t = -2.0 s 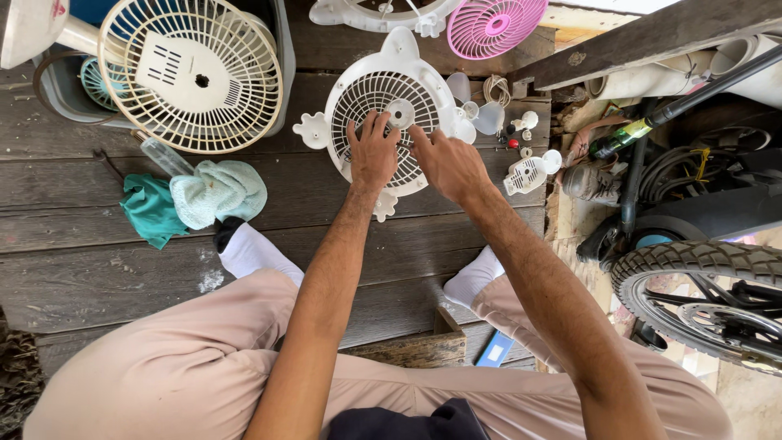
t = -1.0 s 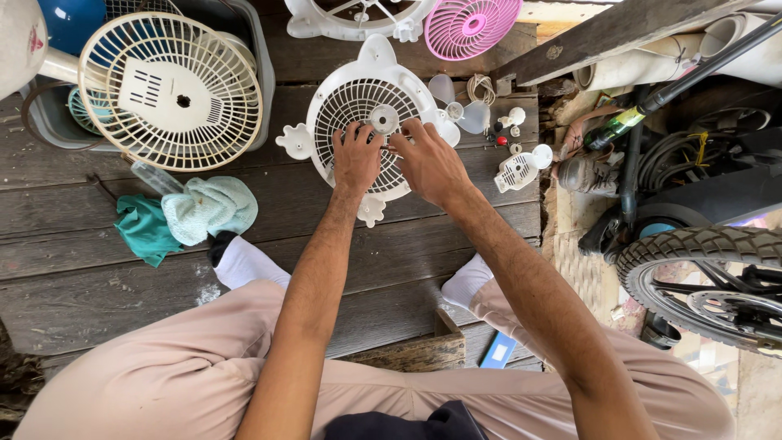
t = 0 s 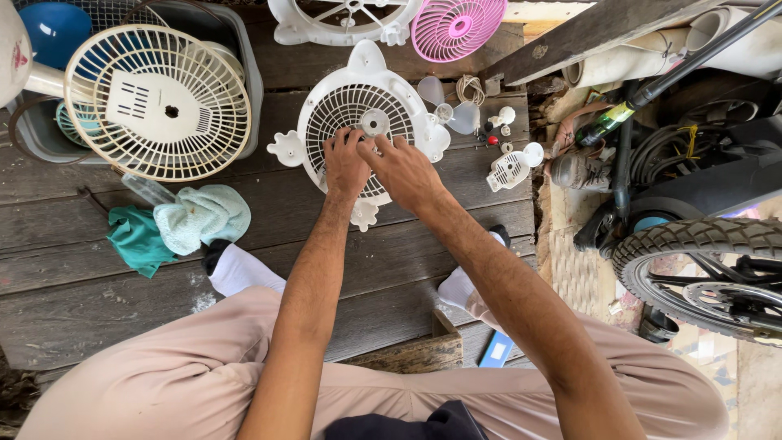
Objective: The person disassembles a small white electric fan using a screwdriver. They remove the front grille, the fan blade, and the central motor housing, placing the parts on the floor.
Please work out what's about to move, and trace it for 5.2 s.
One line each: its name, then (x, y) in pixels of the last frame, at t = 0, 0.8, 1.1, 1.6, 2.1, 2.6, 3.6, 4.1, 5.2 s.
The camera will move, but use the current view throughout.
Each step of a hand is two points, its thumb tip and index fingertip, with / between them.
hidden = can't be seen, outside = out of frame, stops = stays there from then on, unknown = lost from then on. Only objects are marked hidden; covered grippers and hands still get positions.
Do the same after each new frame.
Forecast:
right hand: (379, 164)/(358, 139) (375, 161)/(400, 164) (389, 163)/(374, 139) (390, 168)/(361, 131) (378, 164)/(389, 143) (377, 162)/(395, 143) (381, 160)/(384, 141) (384, 160)/(401, 138) (394, 157)/(389, 145)

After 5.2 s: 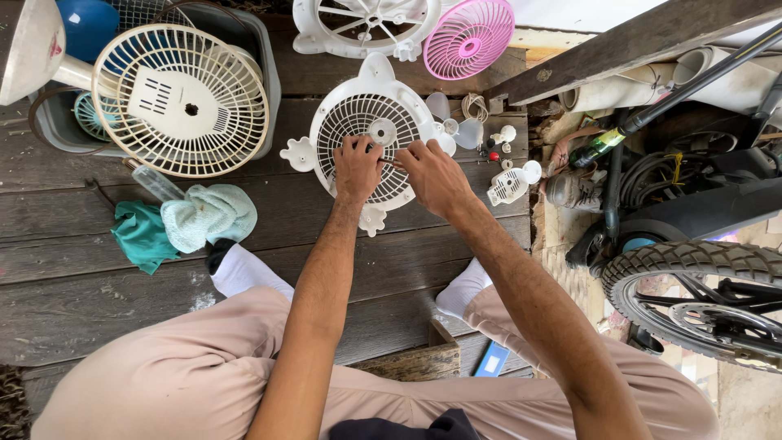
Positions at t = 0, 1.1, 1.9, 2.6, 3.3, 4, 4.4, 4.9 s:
screwdriver with flag-pattern handle: (395, 161) (444, 172) (412, 143) (409, 143) (406, 148) (398, 145) stops
right hand: (405, 168)/(401, 156) (447, 180)/(455, 163) (417, 150)/(420, 144) (406, 152)/(407, 136) (402, 157)/(404, 140) stops

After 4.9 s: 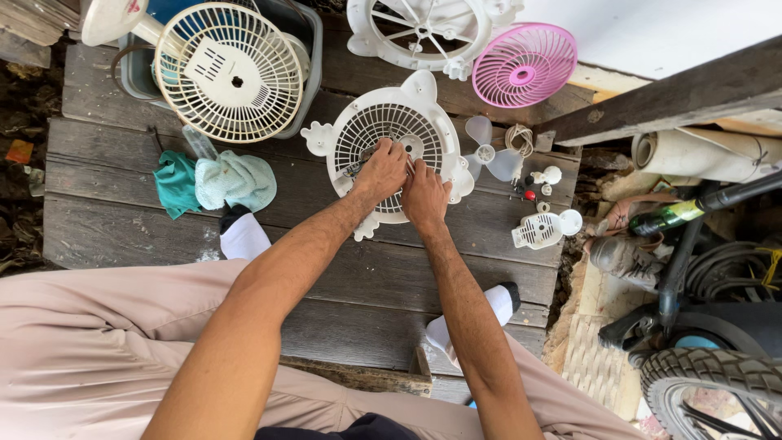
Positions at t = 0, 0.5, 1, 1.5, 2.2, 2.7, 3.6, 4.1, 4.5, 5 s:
screwdriver with flag-pattern handle: (409, 165) (408, 164) (410, 167) hidden hidden hidden (422, 184) stops
small black and copper fan motor: (369, 154) (370, 155) (370, 153) hidden hidden hidden hidden (390, 176) stops
small metal screw: hidden hidden hidden hidden hidden hidden (475, 192) (563, 198) (575, 212) (554, 199)
left hand: (392, 175)/(387, 167) (390, 176)/(381, 170) (392, 174)/(388, 164) (397, 172)/(391, 164) (399, 174)/(394, 165) (405, 167)/(406, 159) (472, 197)/(480, 186) (530, 225)/(535, 212) (522, 218)/(522, 211) (520, 212)/(518, 207)
right hand: (408, 178)/(416, 165) (407, 179)/(418, 164) (408, 179)/(416, 163) (406, 180)/(415, 163) (407, 181)/(416, 164) (407, 181)/(418, 161) (482, 197)/(479, 181) (579, 202)/(561, 204) (577, 217)/(579, 209) (557, 202)/(556, 201)

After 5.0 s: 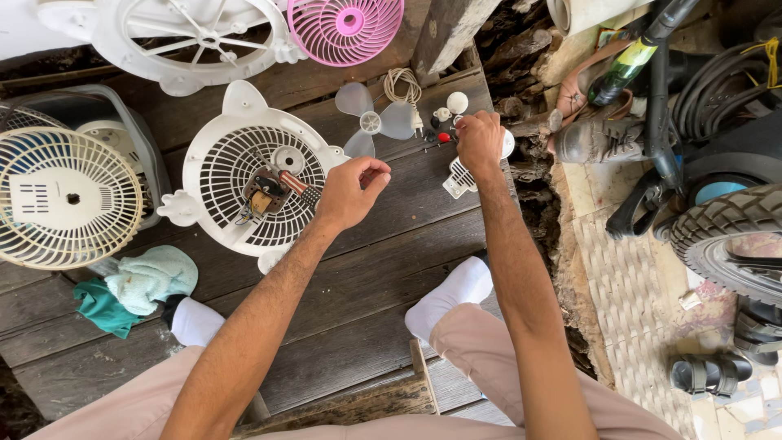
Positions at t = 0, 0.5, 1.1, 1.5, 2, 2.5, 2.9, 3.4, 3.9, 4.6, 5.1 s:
screwdriver with flag-pattern handle: (295, 183) (295, 183) (295, 183) (290, 193) (301, 186) (276, 195) (271, 192) (252, 187) (252, 182) (292, 161) (289, 170)
small black and copper fan motor: (265, 193) (265, 193) (269, 195) (273, 191) (275, 189) (277, 189) (282, 190) (286, 187) (291, 183) (282, 187) (282, 190)
white fan grille housing with ears and paws: (257, 181) (257, 181) (257, 181) (257, 181) (257, 181) (257, 181) (257, 181) (257, 181) (276, 189) (264, 187) (266, 188)
left hand: (387, 178)/(386, 172) (347, 181)/(347, 174) (275, 214)/(243, 188) (291, 211)/(251, 184) (284, 207)/(257, 180) (288, 204)/(256, 182) (290, 202)/(261, 181) (294, 201)/(262, 179) (299, 200)/(264, 177) (294, 208)/(262, 182) (292, 208)/(261, 186)
right hand: (460, 130)/(459, 128) (447, 129)/(445, 129) (341, 184)/(342, 176) (299, 219)/(288, 187) (307, 211)/(303, 183) (261, 208)/(274, 191) (259, 203)/(269, 189) (239, 196)/(252, 192) (233, 197)/(255, 188) (284, 184)/(298, 162) (279, 189)/(292, 168)

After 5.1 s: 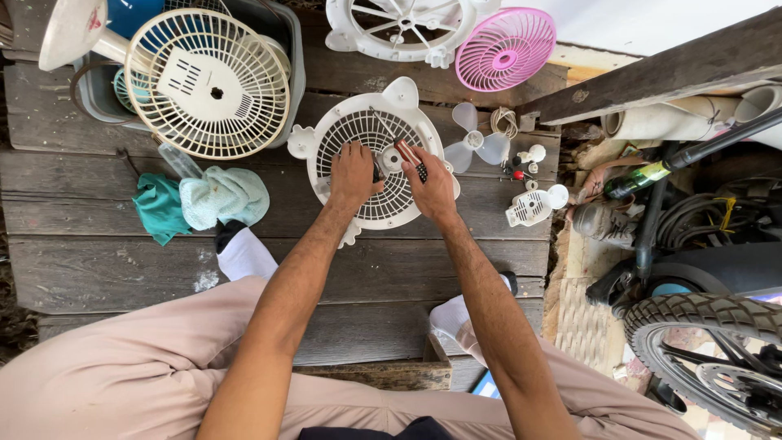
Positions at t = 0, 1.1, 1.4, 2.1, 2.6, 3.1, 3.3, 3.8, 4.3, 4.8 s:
screwdriver with flag-pattern handle: (407, 153) (429, 137) (499, 120) (734, 173) outside outside outside (759, 273) (709, 260) (709, 260)
small black and copper fan motor: (373, 169) (366, 149) (418, 153) (625, 236) (750, 319) outside outside (733, 129) (735, 122) (745, 127)
white fan grille housing with ears and paws: (373, 160) (391, 190) stops
left hand: (380, 187)/(365, 157) (386, 149)/(368, 133) (428, 126)/(425, 122) (680, 195)/(629, 166) outside outside outside outside/(771, 74) outside/(778, 67) outside
right hand: (405, 165)/(415, 151) (429, 156)/(429, 139) (472, 161)/(474, 152) (672, 251)/(697, 223) outside outside outside outside (768, 317)/(745, 255) (766, 320)/(743, 256)

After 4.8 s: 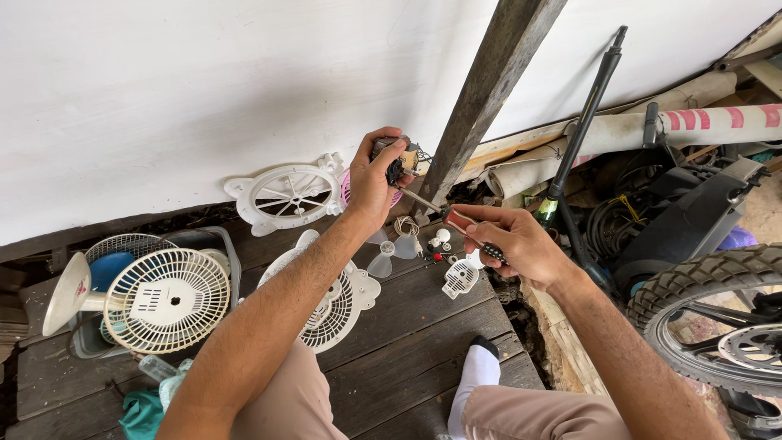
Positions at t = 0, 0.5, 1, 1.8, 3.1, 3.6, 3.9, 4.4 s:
screwdriver with flag-pattern handle: (456, 220) (456, 221) (454, 222) (424, 209) (447, 167) (452, 158) (442, 164) (447, 167)
small black and copper fan motor: (400, 160) (397, 160) (397, 160) (378, 157) (380, 161) (364, 134) (355, 135) (350, 133)
left hand: (400, 146)/(397, 137) (401, 148)/(400, 136) (401, 151)/(401, 137) (368, 139)/(371, 133) (375, 136)/(378, 140) (356, 118)/(360, 103) (345, 119)/(348, 108) (344, 132)/(342, 105)
right hand: (472, 229)/(455, 208) (475, 223)/(452, 208) (473, 225)/(452, 208) (440, 216)/(436, 190) (462, 184)/(475, 145) (488, 165)/(489, 145) (470, 189)/(470, 161) (479, 156)/(476, 150)

